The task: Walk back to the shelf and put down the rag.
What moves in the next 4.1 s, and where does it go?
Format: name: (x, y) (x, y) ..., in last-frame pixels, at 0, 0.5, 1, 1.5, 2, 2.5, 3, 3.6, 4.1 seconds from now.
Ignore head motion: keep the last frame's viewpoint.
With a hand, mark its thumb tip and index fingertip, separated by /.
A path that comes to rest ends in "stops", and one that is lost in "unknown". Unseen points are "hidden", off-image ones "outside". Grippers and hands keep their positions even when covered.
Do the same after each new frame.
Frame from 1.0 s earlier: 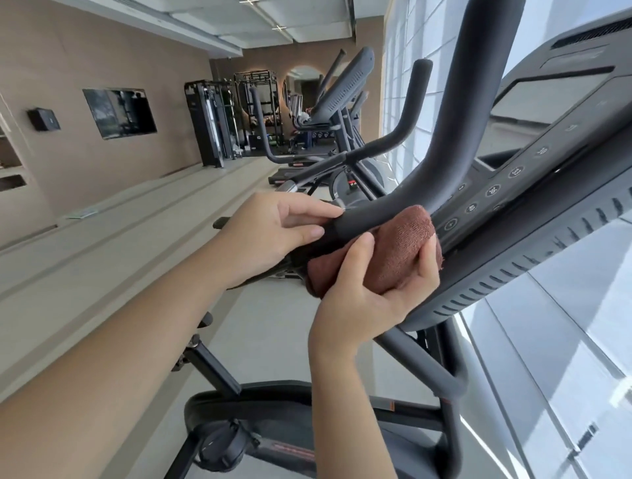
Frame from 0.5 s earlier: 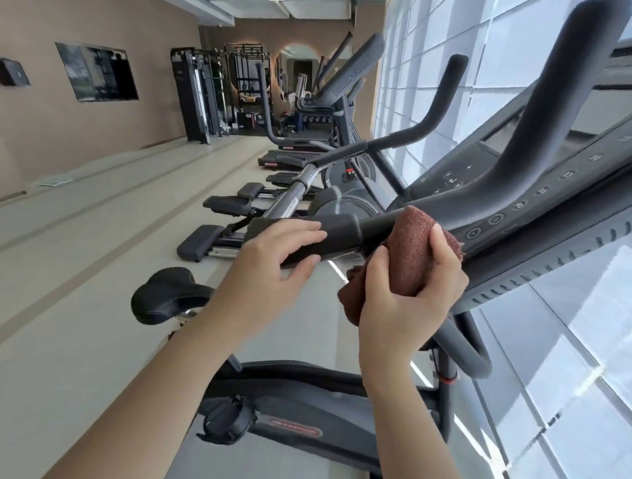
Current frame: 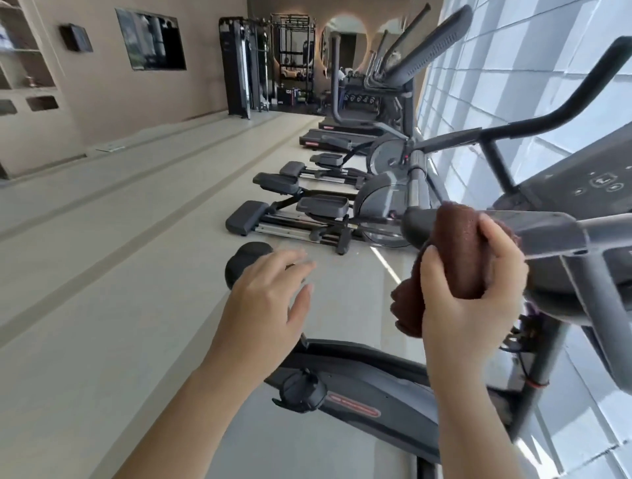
brown rag: (454, 262) (148, 302) (91, 252) (53, 208) outside outside outside outside outside
left hand: (302, 286)/(308, 267) (72, 336)/(82, 318) (49, 281)/(45, 265) (23, 225)/(21, 219) outside outside outside outside outside
right hand: (431, 252)/(477, 219) (134, 308)/(131, 266) (76, 257)/(73, 231) (40, 214)/(34, 193) outside outside outside outside outside

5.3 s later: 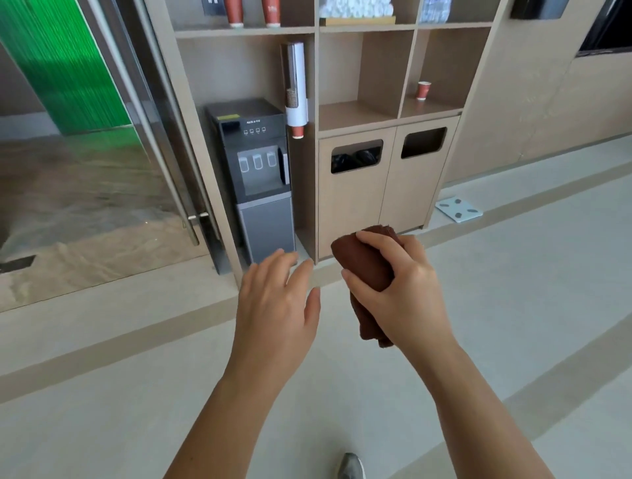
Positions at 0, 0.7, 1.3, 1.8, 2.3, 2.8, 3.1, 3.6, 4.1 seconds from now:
brown rag: (366, 277) (309, 147) (249, 89) (238, 44) (233, 11) (224, 21) (223, 22) (221, 14) (195, 18)
left hand: (308, 296)/(303, 270) (282, 158)/(275, 145) (229, 91)/(223, 79) (220, 48)/(215, 37) (216, 21)/(211, 9) (213, 18)/(205, 12) (214, 16)/(207, 16) (204, 17)/(198, 11) (180, 17)/outside
right hand: (345, 270)/(356, 231) (297, 149)/(300, 128) (240, 93)/(242, 75) (229, 45)/(229, 27) (225, 9)/outside (214, 17)/(213, 8) (214, 21)/(215, 7) (220, 19)/(217, 2) (198, 25)/(191, 5)

